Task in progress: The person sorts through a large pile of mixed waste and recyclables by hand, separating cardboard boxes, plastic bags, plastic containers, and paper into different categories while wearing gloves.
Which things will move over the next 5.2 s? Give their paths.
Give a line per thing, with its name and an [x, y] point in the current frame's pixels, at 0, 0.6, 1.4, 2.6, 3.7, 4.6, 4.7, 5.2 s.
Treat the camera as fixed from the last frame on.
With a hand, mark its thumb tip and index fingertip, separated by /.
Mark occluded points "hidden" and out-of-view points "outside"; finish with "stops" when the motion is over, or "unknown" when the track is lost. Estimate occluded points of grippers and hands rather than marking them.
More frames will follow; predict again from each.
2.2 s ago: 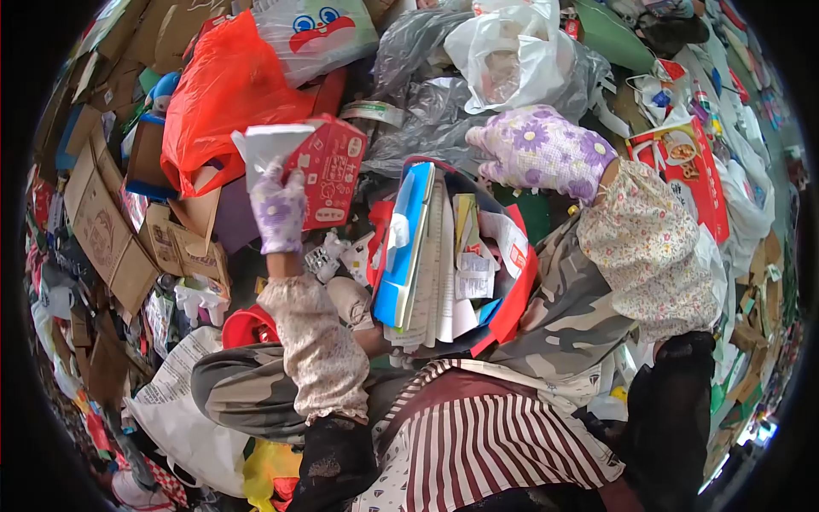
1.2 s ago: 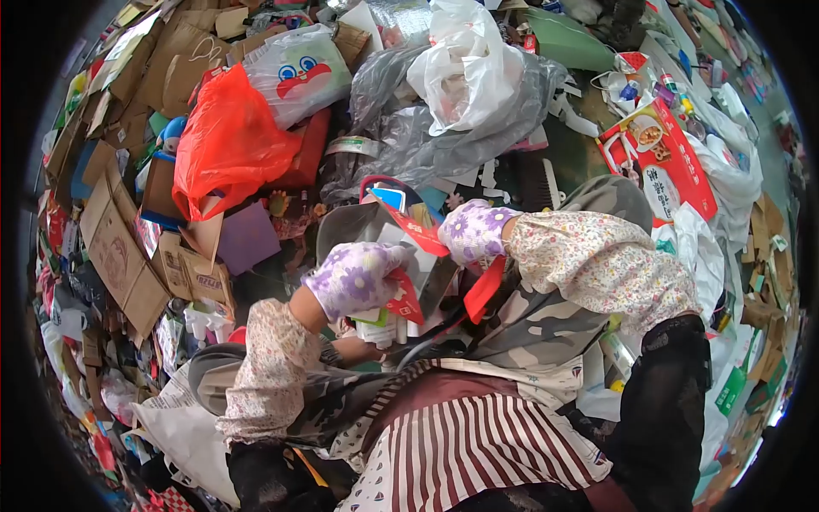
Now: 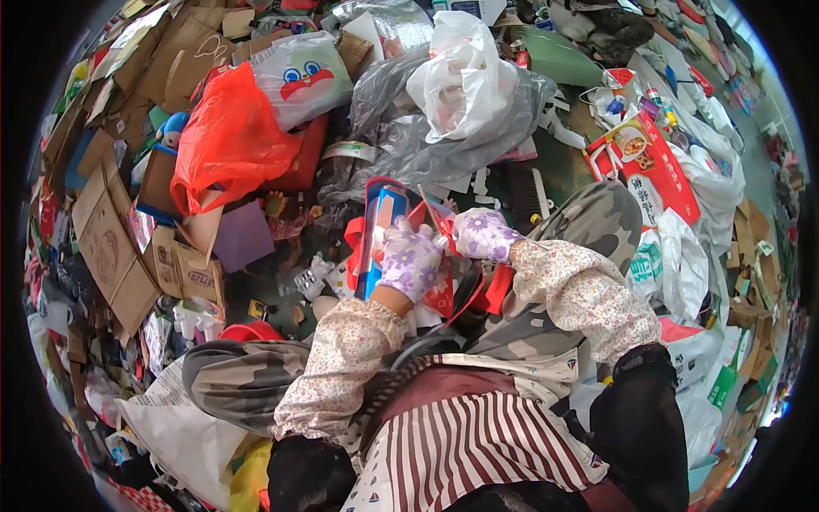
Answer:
blue tote bag with red handles, filled with paper: [409, 256] [404, 250] [400, 249] [373, 241] [374, 240] [365, 246] [368, 247] [359, 249]
flattened red carton with silver lining: [433, 259] [417, 237] [403, 239] [384, 231] hidden hidden hidden hidden
left hand: [439, 270]/[428, 252] [434, 244]/[422, 231] [437, 246]/[429, 226] [424, 249]/[426, 236] [399, 225]/[399, 213] [354, 219]/[350, 193] [366, 218]/[359, 194] [393, 244]/[362, 217]
right hand: [460, 244]/[466, 242] [448, 245]/[458, 240] [446, 263]/[449, 247] [423, 188]/[415, 178] [388, 220]/[377, 207] [379, 225]/[365, 206] [375, 224]/[361, 208] [374, 230]/[362, 201]

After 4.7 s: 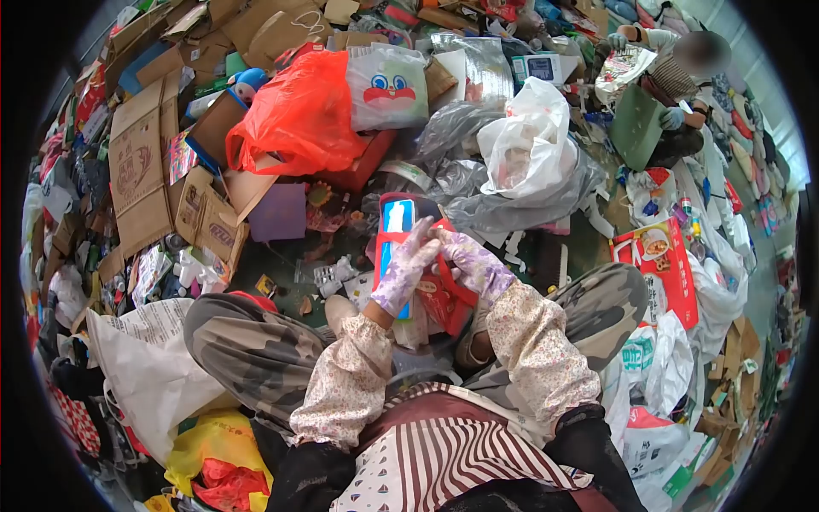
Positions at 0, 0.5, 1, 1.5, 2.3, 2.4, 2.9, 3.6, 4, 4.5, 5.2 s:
blue tote bag with red handles, filled with paper: [418, 266] [410, 265] [407, 266] [431, 279] [423, 288] [426, 288] [415, 278] [421, 272] [431, 275] [423, 270] [420, 269]
left hand: [430, 240]/[425, 216] [444, 271]/[424, 238] [443, 269]/[412, 237] [415, 280]/[409, 252] [438, 303]/[437, 257] [436, 302]/[437, 260] [419, 255]/[424, 256] [415, 241]/[417, 242] [416, 247]/[416, 249] [404, 246]/[410, 247] [406, 244]/[406, 245]
right hand: [434, 248]/[422, 230] [429, 253]/[426, 224] [426, 261]/[412, 224] [439, 270]/[430, 250] [418, 288]/[399, 284] [412, 257]/[394, 248] [384, 234]/[371, 229] [408, 224]/[405, 220] [426, 232]/[422, 225] [422, 243]/[423, 238] [419, 238]/[421, 236]

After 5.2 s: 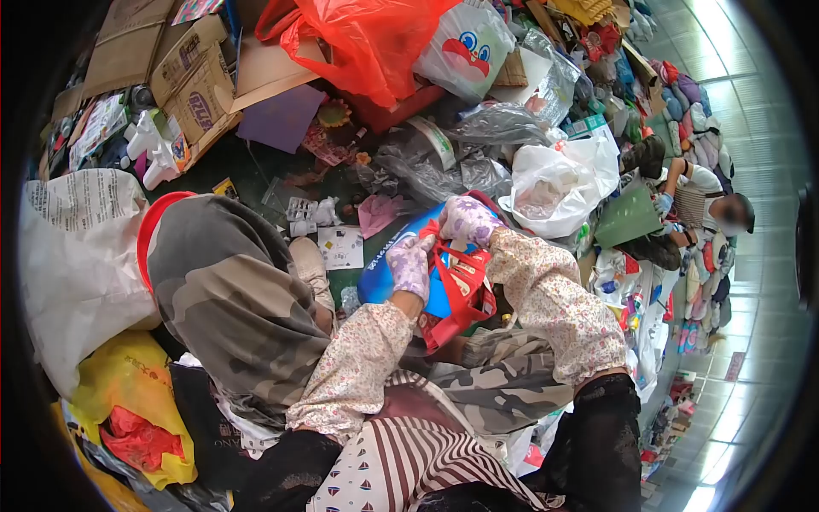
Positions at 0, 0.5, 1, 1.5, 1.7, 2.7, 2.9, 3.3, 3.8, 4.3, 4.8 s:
right hand: [447, 236]/[447, 232] [457, 241]/[446, 239] [442, 240]/[443, 238] [442, 234]/[430, 219] [439, 234]/[430, 219] [443, 236]/[438, 234] [442, 240]/[438, 237] [443, 242]/[441, 236] [447, 243]/[440, 237] [448, 238]/[445, 235] [448, 238]/[448, 240]

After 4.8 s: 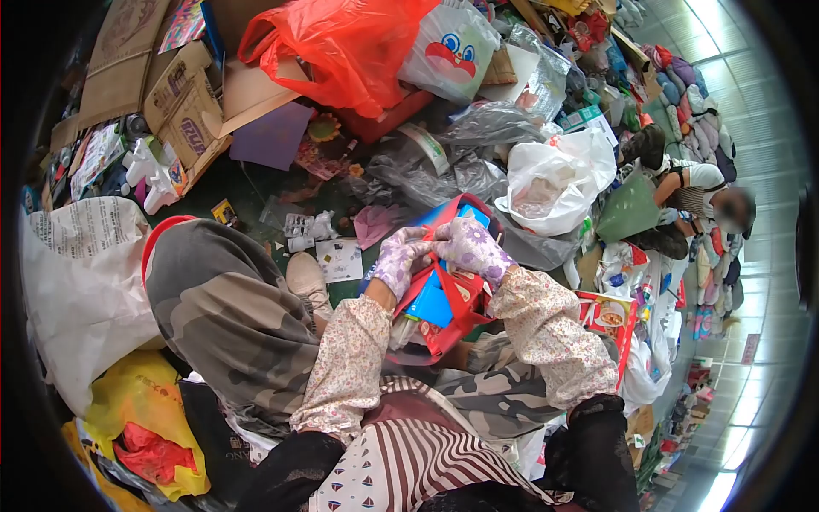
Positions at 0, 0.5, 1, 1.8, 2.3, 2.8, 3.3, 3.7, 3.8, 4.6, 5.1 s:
left hand: [428, 245]/[426, 231] [429, 245]/[429, 234] [425, 244]/[426, 240] [441, 250]/[446, 243] [459, 286]/[454, 255] [466, 287]/[460, 257] [472, 290]/[473, 273] [464, 284]/[465, 271] [463, 283]/[464, 274] [462, 280]/[461, 279] [467, 296]/[469, 275]
right hand: [440, 245]/[441, 247] [431, 248]/[441, 241] [443, 247]/[444, 237] [447, 255]/[453, 245] [463, 263]/[466, 259] [475, 272]/[475, 265] [477, 280]/[483, 272] [480, 284]/[486, 275] [481, 284]/[487, 275] [469, 290]/[475, 287] [484, 286]/[483, 282]

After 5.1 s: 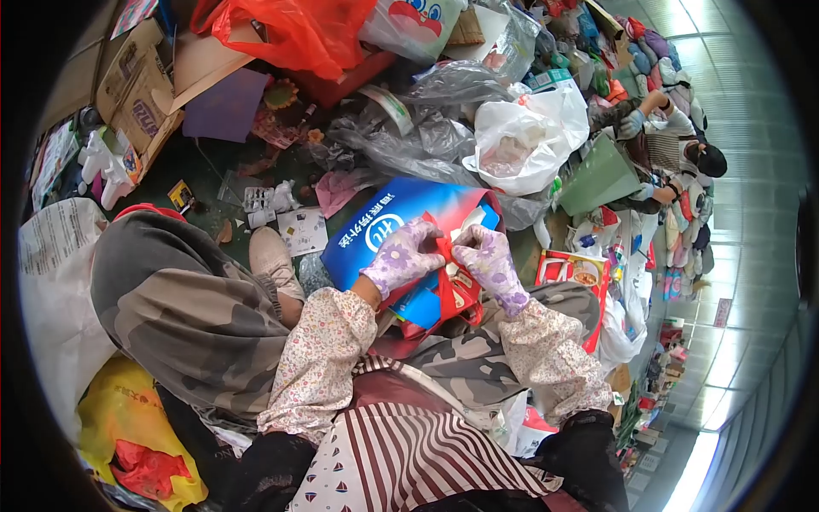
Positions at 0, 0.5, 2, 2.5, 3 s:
blue tote bag with red handles, filled with paper: [409, 250] [412, 252] [427, 257] [443, 252] [446, 253]
left hand: [441, 260]/[441, 238] [444, 260]/[447, 243] [441, 253]/[449, 249] [467, 281]/[476, 264] [454, 273]/[463, 263]
right hand: [458, 248]/[456, 245] [459, 257]/[463, 247] [467, 292]/[467, 285] [477, 274]/[477, 286] [468, 268]/[463, 264]

